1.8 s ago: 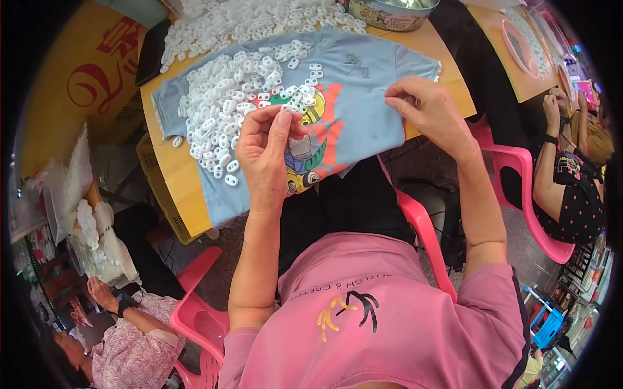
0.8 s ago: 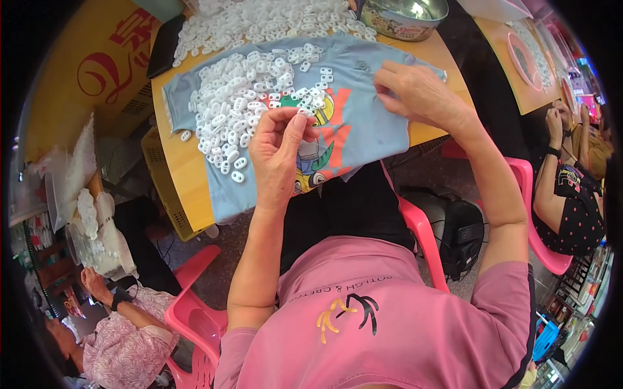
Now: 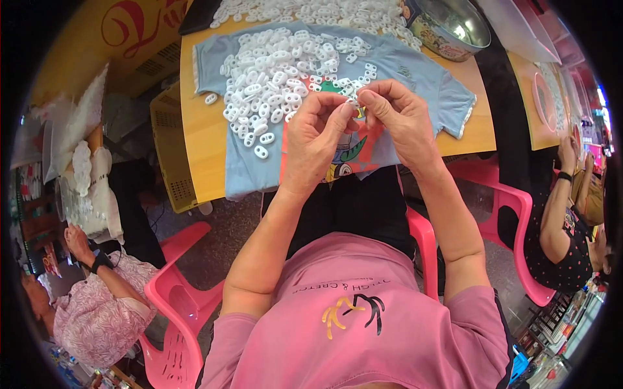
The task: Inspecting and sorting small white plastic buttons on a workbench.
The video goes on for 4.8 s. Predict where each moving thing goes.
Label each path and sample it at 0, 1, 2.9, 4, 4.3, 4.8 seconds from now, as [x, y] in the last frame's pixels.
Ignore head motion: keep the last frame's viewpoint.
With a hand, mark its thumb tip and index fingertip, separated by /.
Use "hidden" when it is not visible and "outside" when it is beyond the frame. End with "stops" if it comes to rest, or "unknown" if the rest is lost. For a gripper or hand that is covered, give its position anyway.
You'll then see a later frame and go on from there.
small white two-hole plastic insert: [352, 101] [341, 96] [340, 95] [343, 102] [341, 101] [343, 106]
right hand: [366, 96]/[360, 96] [352, 96]/[350, 97] [351, 93]/[348, 97] [358, 107]/[365, 104] [356, 108]/[360, 103] [362, 109]/[371, 101]

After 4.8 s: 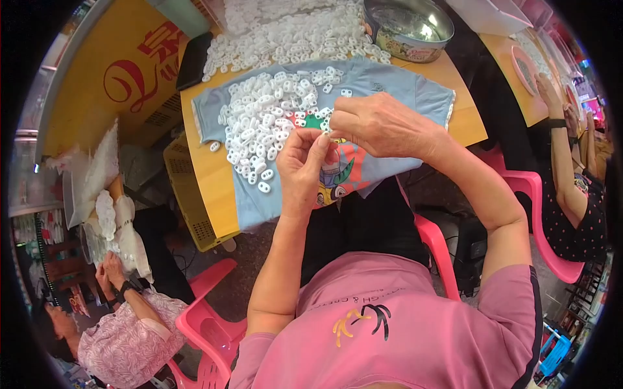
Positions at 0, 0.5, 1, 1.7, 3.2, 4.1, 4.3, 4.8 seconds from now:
right hand: [344, 133]/[350, 124] [333, 140]/[339, 133] [327, 135]/[332, 131] [332, 135]/[341, 125] [335, 121]/[337, 115] [336, 131]/[338, 128] [333, 130]/[336, 128] [353, 65]/[337, 62]

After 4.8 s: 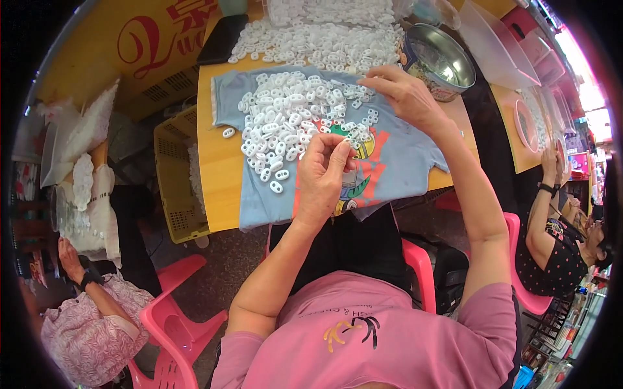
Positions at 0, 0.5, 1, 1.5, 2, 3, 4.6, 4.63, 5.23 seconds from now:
white oval plastic button shell: hidden [368, 95] [359, 135] [365, 142] [371, 134] [362, 137] [371, 153] [368, 160] [340, 191]
left hand: [346, 144]/[346, 144] [347, 145]/[347, 146] [346, 145]/[346, 143] [348, 146]/[348, 142] [350, 147]/[351, 144] [351, 147]/[351, 145] [363, 160]/[367, 143] [366, 166]/[370, 147] [347, 201]/[363, 189]
right hand: [383, 88]/[369, 82] [374, 97]/[366, 90] [368, 138]/[357, 123] [366, 149]/[361, 135] [380, 137]/[367, 131] [371, 145]/[366, 132] [385, 156]/[378, 125] [382, 162]/[377, 124] [356, 195]/[352, 147]

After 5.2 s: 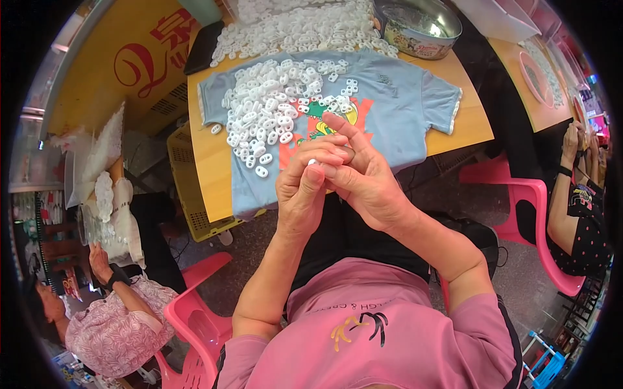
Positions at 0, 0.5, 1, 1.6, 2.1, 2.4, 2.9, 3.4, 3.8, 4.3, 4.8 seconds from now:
white oval plastic button shell: [312, 163] [168, 174] hidden hidden hidden hidden hidden hidden hidden hidden hidden
small white two-hole plastic insert: hidden hidden hidden [339, 117] [353, 115] [354, 126] [354, 126] [353, 127] [351, 121] stops
left hand: [316, 172]/[338, 158] [174, 170]/[169, 160] [184, 170]/[169, 158] [320, 129]/[319, 111] [352, 122]/[351, 118] [349, 127]/[349, 124] unknown
right hand: [328, 165]/[327, 119] [365, 123]/[357, 111] [345, 120]/[348, 111] [348, 119]/[351, 112] [362, 122]/[359, 112] [406, 103]/[405, 98] [405, 101]/[401, 94] [406, 90]/[406, 85] [372, 106]/[366, 106] [361, 112]/[357, 115] [358, 112]/[356, 115]

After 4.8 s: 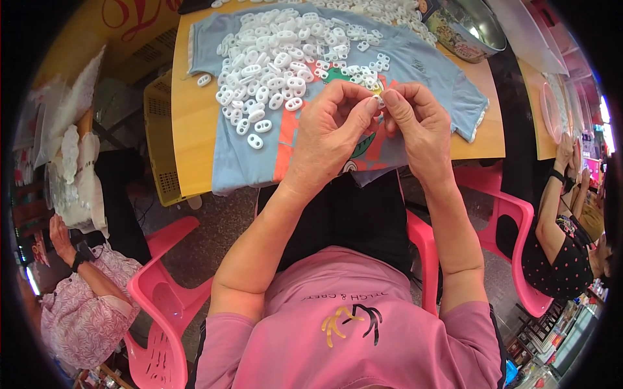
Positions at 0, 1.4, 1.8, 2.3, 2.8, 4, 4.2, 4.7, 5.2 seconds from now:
right hand: [390, 94]/[383, 96] [385, 85]/[375, 91] [387, 86]/[376, 92] [382, 85]/[376, 95] [375, 90]/[378, 98] [388, 104]/[392, 95] [386, 104]/[388, 98] [391, 104]/[395, 98] [380, 103]/[385, 101]

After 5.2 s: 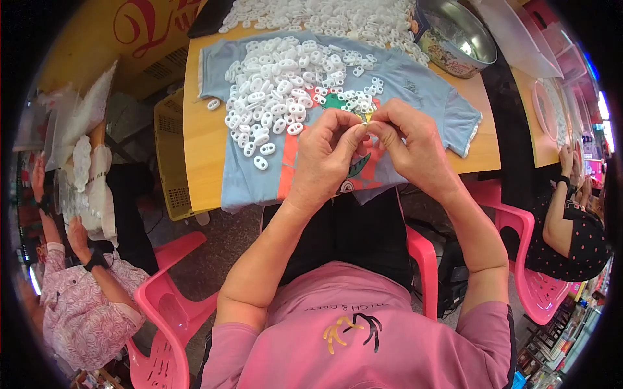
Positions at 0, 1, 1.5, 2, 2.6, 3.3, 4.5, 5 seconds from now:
right hand: [373, 125]/[378, 123] [360, 95]/[357, 83] [361, 94]/[360, 84] [353, 70]/[350, 63] [357, 72]/[350, 64] [376, 104]/[364, 95] [380, 110]/[371, 99] [377, 114]/[371, 103]

